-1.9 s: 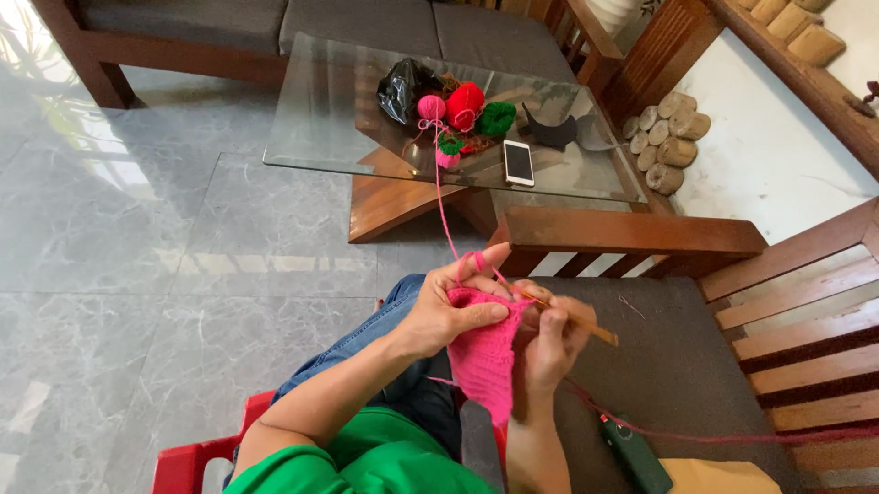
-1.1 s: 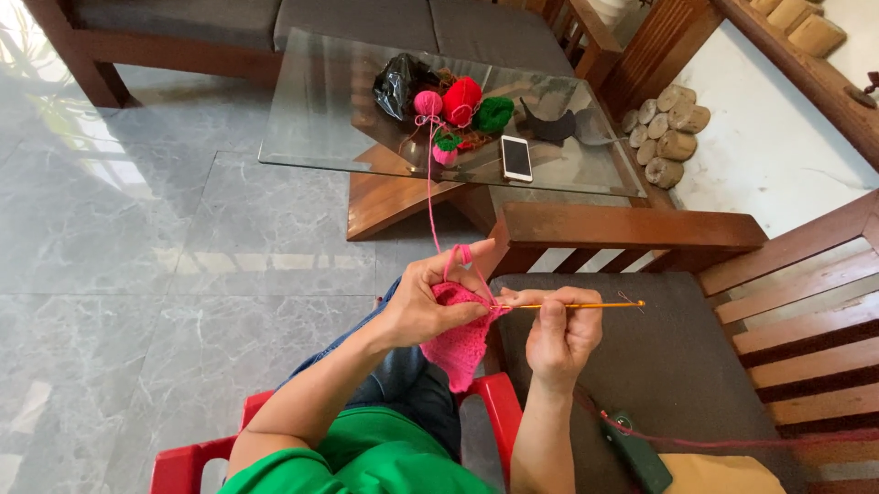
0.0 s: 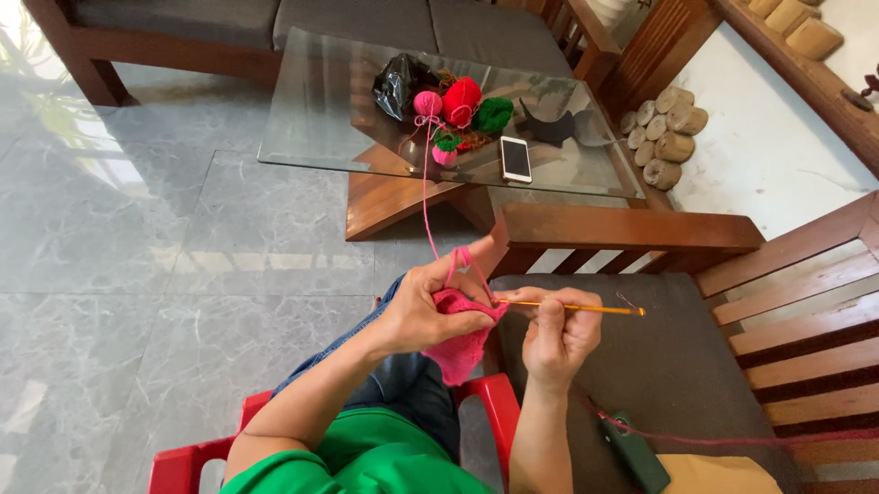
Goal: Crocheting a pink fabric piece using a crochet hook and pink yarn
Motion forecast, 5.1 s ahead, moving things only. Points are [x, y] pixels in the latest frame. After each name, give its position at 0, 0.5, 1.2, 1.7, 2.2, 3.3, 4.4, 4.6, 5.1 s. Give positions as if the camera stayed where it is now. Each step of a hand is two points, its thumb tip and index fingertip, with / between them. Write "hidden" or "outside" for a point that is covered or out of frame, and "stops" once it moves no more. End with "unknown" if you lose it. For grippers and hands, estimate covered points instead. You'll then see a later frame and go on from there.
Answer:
pink crocheted fabric piece: [461, 338] [480, 350] [474, 317] [455, 341] [447, 341] [451, 341] [451, 352] [451, 349] [445, 357]
gold crochet hook: [570, 307] [551, 322] [517, 314] [550, 293] [561, 301] [554, 309] [504, 329] [507, 327] [541, 332]
left hand: [492, 324]/[497, 245] [502, 319]/[461, 220] [495, 305]/[447, 216] [493, 325]/[492, 230] [486, 322]/[499, 237] [486, 315]/[494, 300] [494, 295]/[479, 240] [497, 306]/[474, 230] [489, 320]/[486, 238]
right hand: [556, 301]/[556, 300] [533, 304]/[523, 321] [500, 298]/[506, 301] [555, 291]/[547, 292] [552, 301]/[551, 303] [534, 306]/[538, 307] [491, 316]/[501, 316] [490, 313]/[500, 312] [527, 323]/[527, 318]

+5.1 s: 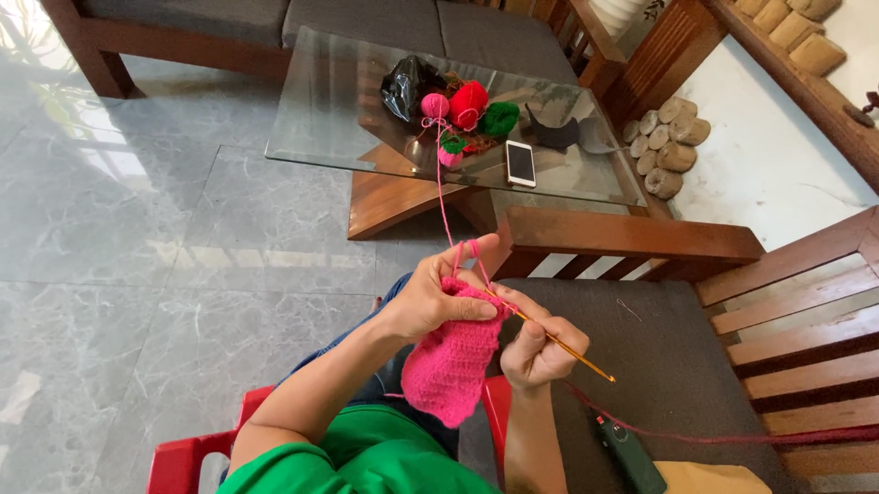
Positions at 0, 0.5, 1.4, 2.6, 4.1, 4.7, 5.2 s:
pink crocheted fabric piece: [450, 357] [447, 351] [478, 333] [470, 332] [483, 341] [512, 447] [498, 359]
gold crochet hook: [548, 335] [572, 320] [543, 307] [539, 302] [545, 299] [617, 397] [561, 305]
left hand: [496, 321]/[494, 240] [494, 314]/[509, 261] [506, 307]/[505, 262] [500, 306]/[494, 245] [496, 324]/[498, 296] [481, 298]/[468, 302] [477, 275]/[458, 281]
right hand: [535, 325]/[534, 320] [560, 312]/[564, 318] [524, 294]/[529, 297] [526, 292]/[526, 296] [552, 296]/[546, 298] [635, 399]/[614, 398] [575, 297]/[562, 303]

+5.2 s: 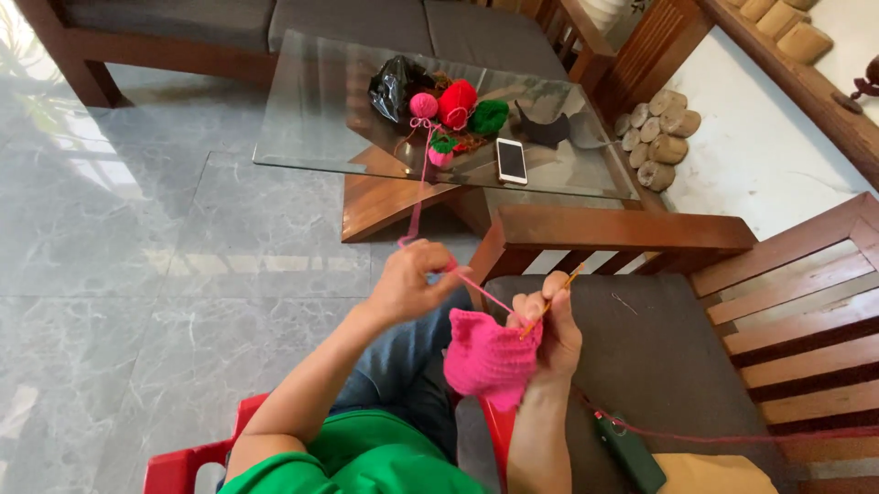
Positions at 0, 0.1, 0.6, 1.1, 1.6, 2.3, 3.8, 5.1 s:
pink crocheted fabric piece: [490, 358] [489, 349] [474, 343] [468, 333] [450, 354] [440, 357] [474, 371] [445, 336]
gold crochet hook: [552, 302] [550, 294] [550, 296] [512, 314] [529, 306] [559, 332] [550, 311] [543, 327]
left hand: [467, 275]/[449, 281] [443, 269]/[433, 296] [505, 296]/[437, 205] [488, 296]/[438, 214] [488, 310]/[456, 208] [479, 309]/[481, 228] [507, 327]/[510, 264] [475, 303]/[490, 270]
right hand: [565, 293]/[553, 300] [562, 288]/[550, 292] [544, 289]/[538, 287] [487, 299]/[497, 297] [523, 303]/[520, 297] [550, 327]/[541, 327] [538, 308]/[535, 300] [520, 315]/[515, 309]

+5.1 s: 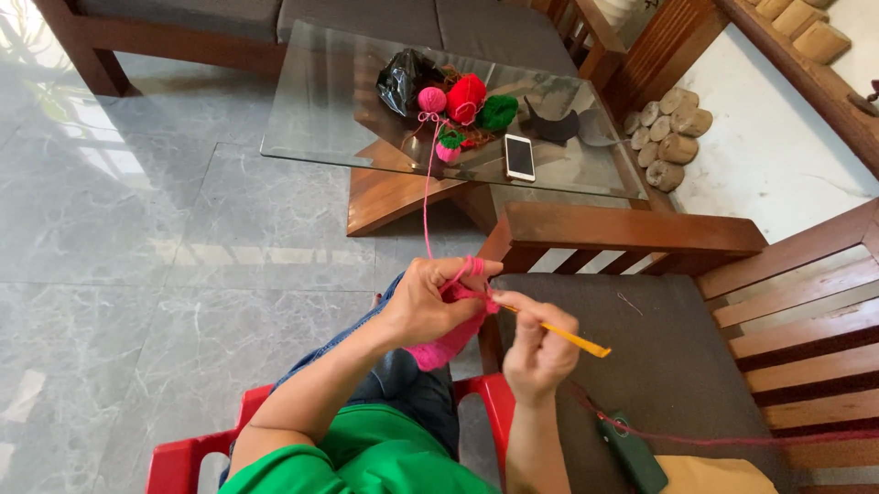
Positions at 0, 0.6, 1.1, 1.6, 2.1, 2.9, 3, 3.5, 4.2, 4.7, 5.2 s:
pink crocheted fabric piece: [450, 333] [482, 334] [454, 342] [446, 338] [486, 313] [467, 314] [466, 315] [477, 319] [441, 331] [463, 332] [494, 324]
gold crochet hook: [549, 327] [562, 292] [573, 305] [561, 321] [557, 322] [509, 334] [510, 334] [526, 318] [548, 334] [552, 294] [559, 290]
left hand: [481, 301]/[497, 268] [497, 316]/[509, 255] [496, 312]/[509, 267] [484, 306]/[503, 270] [494, 282]/[497, 272] [492, 270]/[483, 243] [494, 273]/[484, 241] [511, 293]/[498, 242] [484, 292]/[490, 261] [492, 301]/[500, 273] [479, 288]/[484, 259]
right hand: [526, 314]/[522, 308] [570, 290]/[562, 289] [569, 300]/[560, 301] [538, 308]/[534, 308] [547, 298]/[530, 304] [495, 313]/[504, 307] [494, 311]/[504, 303] [513, 304]/[521, 301] [525, 315]/[526, 308] [542, 292]/[541, 294] [553, 288]/[549, 292]

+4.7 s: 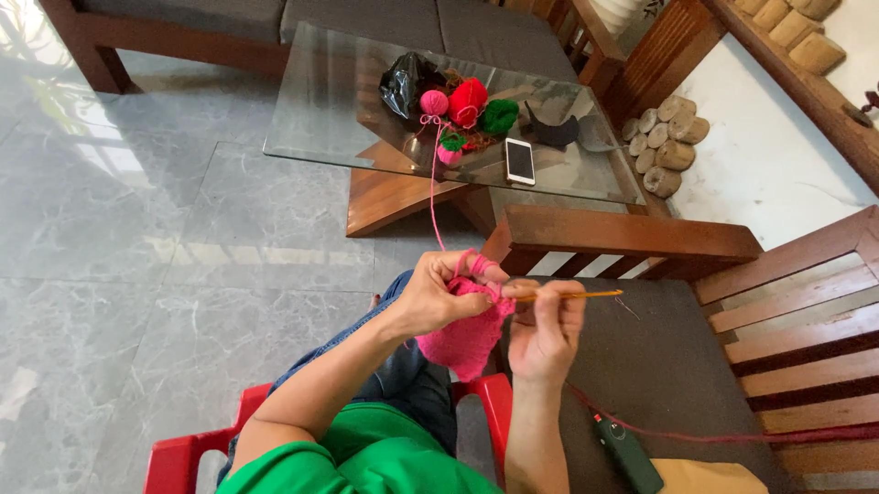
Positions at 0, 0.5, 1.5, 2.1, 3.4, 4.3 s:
pink crocheted fabric piece: [466, 333] [496, 326] [467, 362] [456, 360] [470, 334] [450, 350]
gold crochet hook: [554, 296] [560, 292] [515, 328] [568, 323] [517, 328] [573, 329]
left hand: [494, 303]/[503, 275] [482, 289]/[487, 261] [502, 297]/[452, 210] [497, 327]/[478, 215] [502, 304]/[477, 219] [493, 315]/[500, 237]
right hand: [544, 294]/[543, 296] [554, 291]/[550, 295] [493, 304]/[503, 306] [551, 315]/[548, 318] [497, 307]/[511, 309] [558, 322]/[554, 318]

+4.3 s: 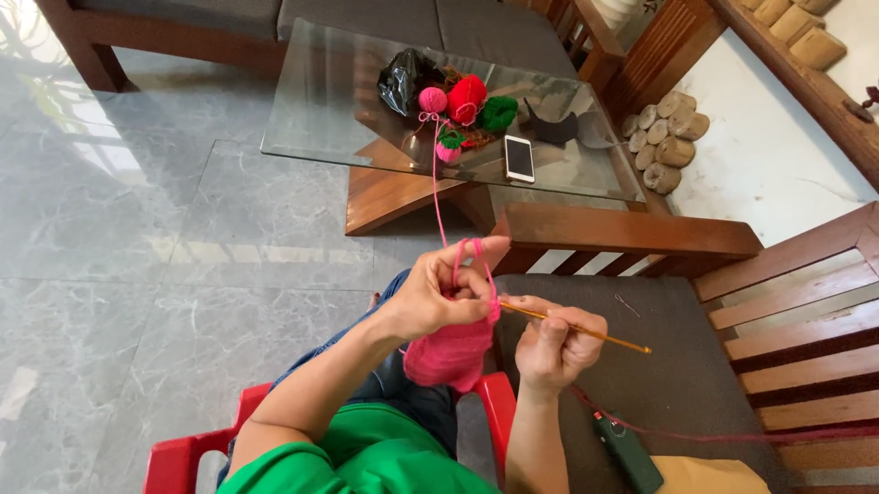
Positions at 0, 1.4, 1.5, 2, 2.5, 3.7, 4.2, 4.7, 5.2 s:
pink crocheted fabric piece: [450, 350] [438, 374] [440, 373] [451, 357] [453, 316] [421, 207] [409, 196] [428, 198] [442, 197]
gold crochet hook: [574, 328] [569, 343] [569, 342] [559, 301] [498, 275] [436, 170] [423, 164] [452, 171] [472, 190]
left hand: [493, 314]/[501, 235] [474, 310]/[510, 272] [477, 311]/[511, 273] [495, 322]/[518, 275] [474, 267]/[473, 272] [418, 153]/[421, 161] [403, 148]/[405, 153] [437, 151]/[431, 161] [459, 161]/[460, 149]
right hand: [559, 321]/[556, 317] [547, 338]/[532, 335] [546, 336]/[537, 336] [561, 300]/[557, 301] [484, 266]/[480, 272] [505, 181]/[499, 186] [513, 162]/[524, 167] [457, 175]/[453, 166] [475, 191]/[473, 188]

